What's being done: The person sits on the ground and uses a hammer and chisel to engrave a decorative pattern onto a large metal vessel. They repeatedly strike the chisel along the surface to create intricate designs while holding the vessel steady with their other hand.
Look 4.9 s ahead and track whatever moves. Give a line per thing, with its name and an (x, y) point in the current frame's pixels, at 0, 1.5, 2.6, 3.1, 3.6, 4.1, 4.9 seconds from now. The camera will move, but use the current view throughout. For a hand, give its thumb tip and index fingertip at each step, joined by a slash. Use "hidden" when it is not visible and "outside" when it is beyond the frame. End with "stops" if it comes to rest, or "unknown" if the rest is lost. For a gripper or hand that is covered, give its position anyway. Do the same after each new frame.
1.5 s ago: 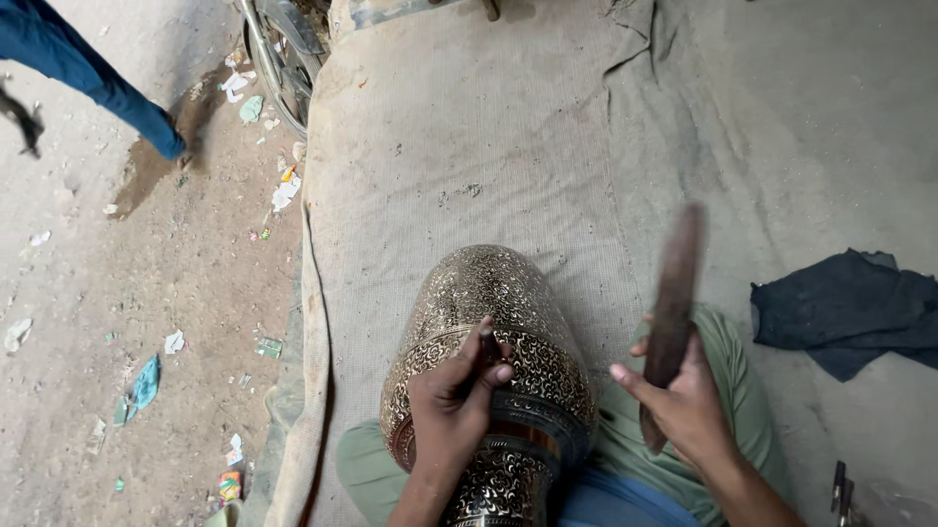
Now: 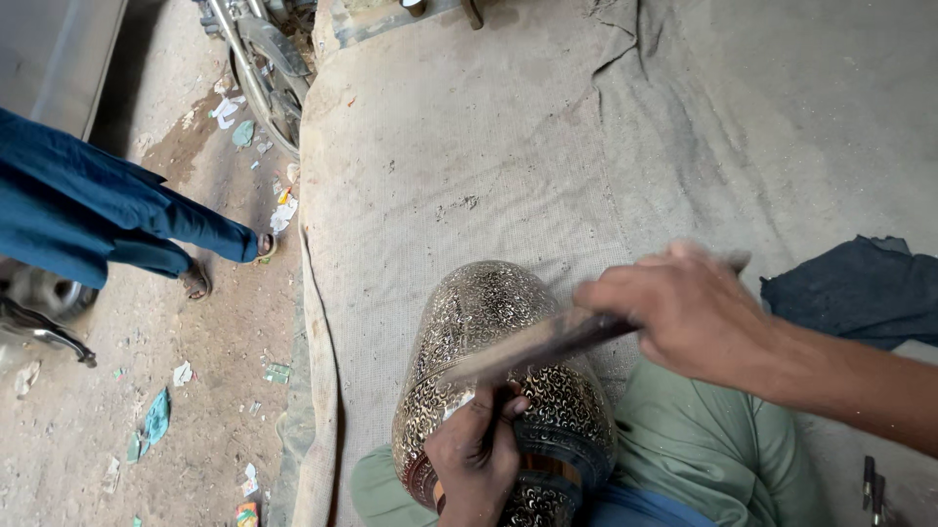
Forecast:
wooden striking stick: (594, 322) (607, 329) (630, 346) (612, 280) (632, 334) (610, 322) (614, 304)
small metal chisel: (497, 405) (500, 402) (501, 376) (503, 383) (510, 368) stops
left hand: (502, 402)/(491, 361) (499, 409)/(494, 366) (502, 395)/(504, 347) (500, 401)/(508, 353) (499, 396)/(510, 339) (498, 391)/(510, 352) (497, 391)/(504, 342)
right hand: (605, 309)/(575, 297) (643, 336)/(582, 300) (661, 361)/(621, 315) (613, 333)/(598, 305) (664, 334)/(618, 305) (636, 329)/(609, 303) (639, 328)/(606, 304)

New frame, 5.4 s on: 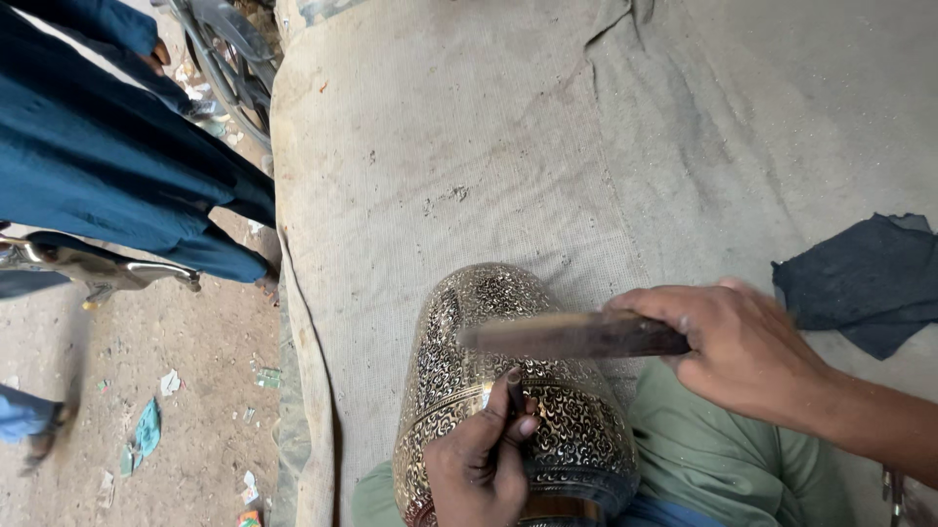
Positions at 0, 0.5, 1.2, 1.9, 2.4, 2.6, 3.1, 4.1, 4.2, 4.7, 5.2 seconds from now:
wooden striking stick: (616, 335) (617, 299) (639, 360) (618, 318) (574, 322) (579, 328) (552, 303) (645, 340) (649, 348) (604, 312) (604, 361)
small metal chisel: (514, 398) (520, 404) (520, 414) (489, 434) (485, 423) (484, 426) (483, 422) (492, 437) (505, 437) (494, 438) (496, 444)
left hand: (508, 425)/(512, 371) (507, 427)/(515, 381) (507, 440)/(515, 391) (495, 444)/(478, 401) (496, 441)/(476, 395) (494, 441)/(469, 396) (501, 429)/(473, 397) (490, 457)/(481, 402) (494, 457)/(499, 404) (507, 446)/(485, 405) (496, 451)/(484, 413)
right hand: (657, 354)/(621, 322) (640, 360)/(611, 317) (678, 367)/(637, 314) (634, 308)/(584, 310) (615, 326)/(572, 312) (622, 322)/(555, 302) (640, 330)/(567, 312) (688, 345)/(623, 320) (693, 345)/(625, 318) (658, 337)/(613, 321) (660, 352)/(602, 329)

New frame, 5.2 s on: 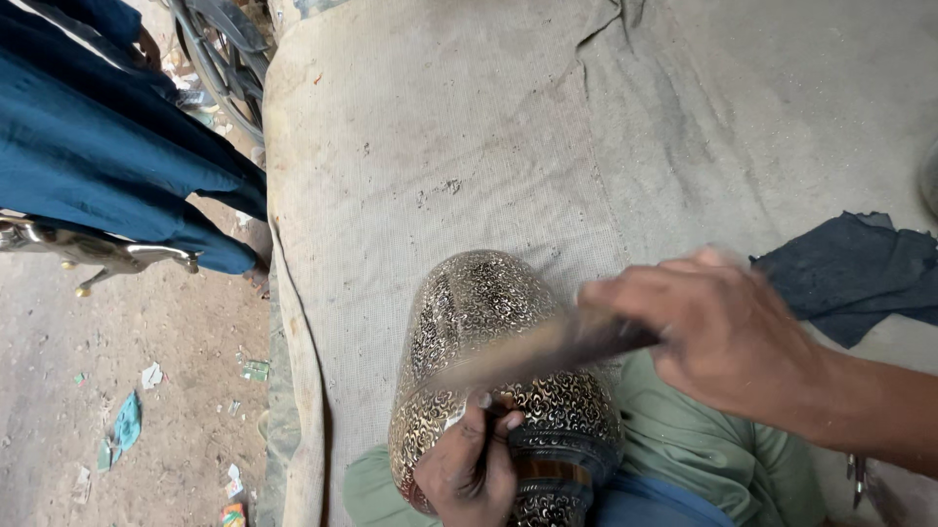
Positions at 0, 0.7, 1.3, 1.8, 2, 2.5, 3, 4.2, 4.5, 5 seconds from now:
wooden striking stick: (594, 334) (618, 341) (620, 354) (630, 346) (625, 368) (591, 299) (591, 316) (610, 320) (605, 337) (599, 329)
small metal chisel: (491, 414) (494, 416) (495, 423) (438, 405) (477, 395) (483, 404) (486, 407) (494, 404) (489, 411) (486, 405)
left hand: (490, 423)/(480, 384) (488, 426)/(479, 382) (487, 431)/(482, 398) (465, 420)/(441, 389) (498, 415)/(473, 368) (481, 422)/(473, 377) (484, 420)/(473, 381) (489, 426)/(486, 381) (486, 428)/(483, 386) (478, 425)/(471, 379)
right hand: (646, 325)/(593, 304) (657, 343)/(592, 303) (648, 355)/(594, 305) (646, 383)/(645, 343) (646, 404)/(643, 358) (626, 331)/(604, 299) (637, 329)/(578, 298) (637, 336)/(606, 295) (649, 342)/(595, 305) (630, 331)/(582, 298)

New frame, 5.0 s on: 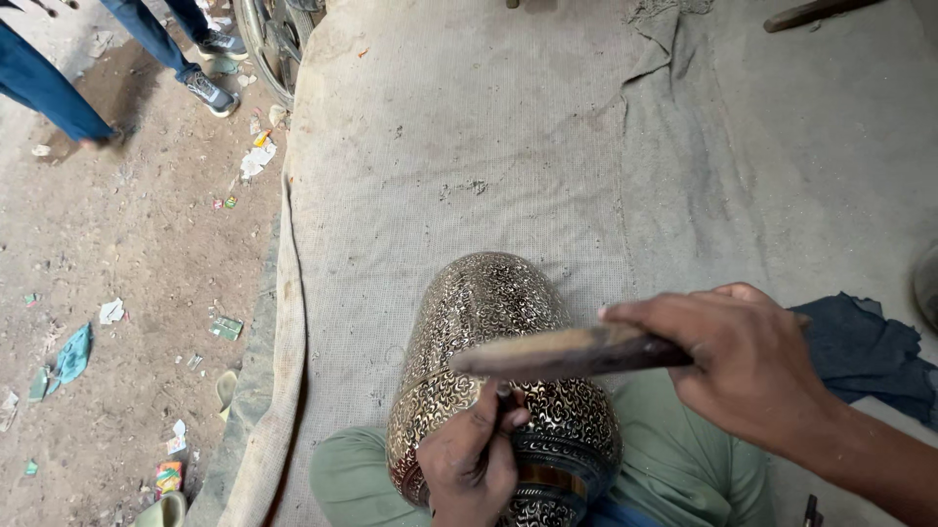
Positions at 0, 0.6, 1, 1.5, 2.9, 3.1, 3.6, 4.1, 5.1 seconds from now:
wooden striking stick: (630, 347) (640, 331) (615, 321) (627, 314) (632, 337) (636, 328) (661, 320) (594, 262) (608, 295)
small metal chisel: (504, 400) (509, 381) (504, 391) (514, 381) (512, 395) (512, 388) (499, 374) (499, 362) (501, 360)
left hand: (490, 419)/(498, 370) (504, 397)/(501, 351) (513, 397)/(498, 355) (521, 399)/(509, 355) (511, 403)/(510, 366) (507, 408)/(510, 361) (503, 389)/(493, 343) (516, 380)/(498, 332) (512, 377)/(503, 343)
right hand: (661, 355)/(619, 314) (674, 333)/(619, 299) (642, 319)/(616, 301) (661, 327)/(635, 299) (657, 332)/(628, 297) (660, 338)/(623, 301) (682, 331)/(624, 306) (620, 302)/(598, 276) (625, 301)/(588, 279)

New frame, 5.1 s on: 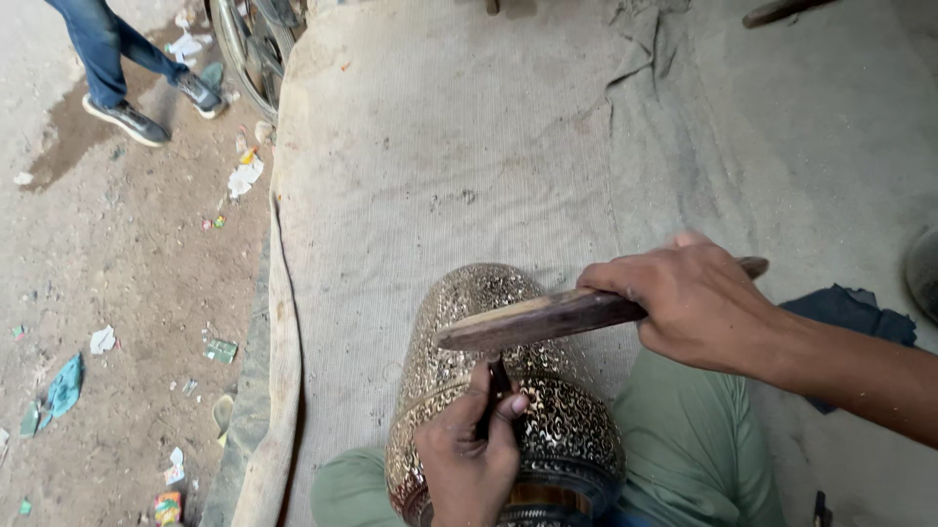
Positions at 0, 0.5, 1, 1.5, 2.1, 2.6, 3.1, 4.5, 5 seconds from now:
wooden striking stick: (604, 306) (591, 296) (586, 284) (571, 247) (657, 341) (626, 387) (637, 364) (640, 383) (702, 316)
small metal chisel: (498, 378) (502, 382) (503, 381) (496, 371) (482, 363) (544, 399) (532, 397) (533, 398) (533, 386)
left hand: (511, 395)/(500, 361) (510, 396)/(501, 361) (508, 399)/(505, 362) (505, 392)/(497, 359) (498, 393)/(494, 346) (528, 409)/(565, 393) (525, 418)/(548, 387) (524, 417)/(550, 392) (531, 410)/(544, 392)
right hand: (621, 312)/(583, 290) (630, 327)/(596, 297) (642, 327)/(598, 306) (594, 313)/(561, 285) (640, 390)/(661, 365) (645, 416)/(652, 367) (641, 403)/(641, 358) (646, 415)/(643, 377) (633, 381)/(641, 348)

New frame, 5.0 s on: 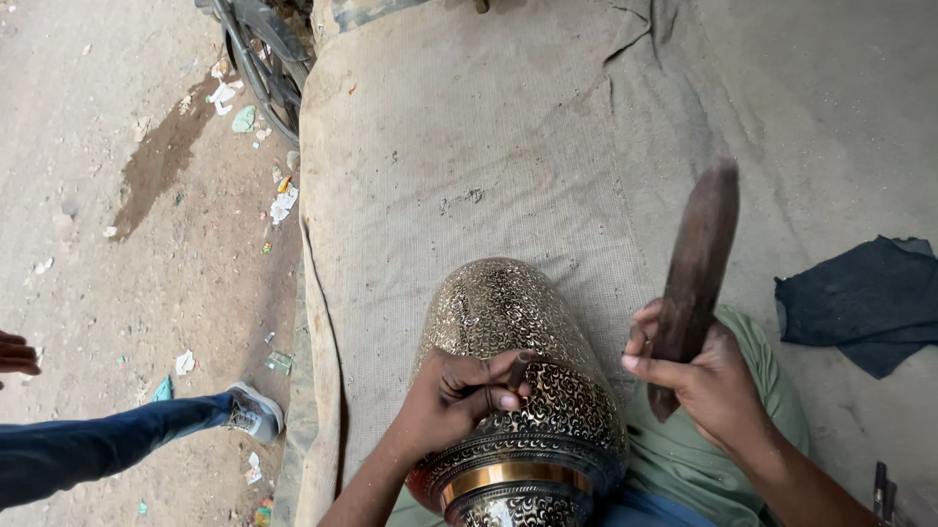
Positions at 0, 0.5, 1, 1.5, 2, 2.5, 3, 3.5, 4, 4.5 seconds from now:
wooden striking stick: (692, 290) (635, 376) (681, 416) (652, 422) (732, 407) (654, 413) (647, 391) (634, 374) (531, 265) (517, 290)
small metal chisel: (517, 375) (531, 408) (547, 419) (540, 426) (544, 422) (542, 419) (544, 408) (446, 387) (461, 403) (458, 405)
left hand: (518, 398)/(529, 380) (520, 426)/(547, 398) (523, 435)/(540, 429) (522, 441)/(543, 431) (520, 441)/(535, 432) (519, 435)/(544, 422) (525, 428)/(554, 400) (468, 407)/(442, 361) (467, 418)/(445, 379) (466, 416)/(439, 380)
right hand: (627, 362)/(634, 329) (659, 418)/(648, 376) (653, 420)/(661, 382) (660, 429)/(660, 407) (658, 427)/(676, 401) (665, 433)/(668, 403) (661, 407)/(667, 380) (660, 399)/(663, 356) (569, 316)/(518, 287) (556, 292)/(514, 289)

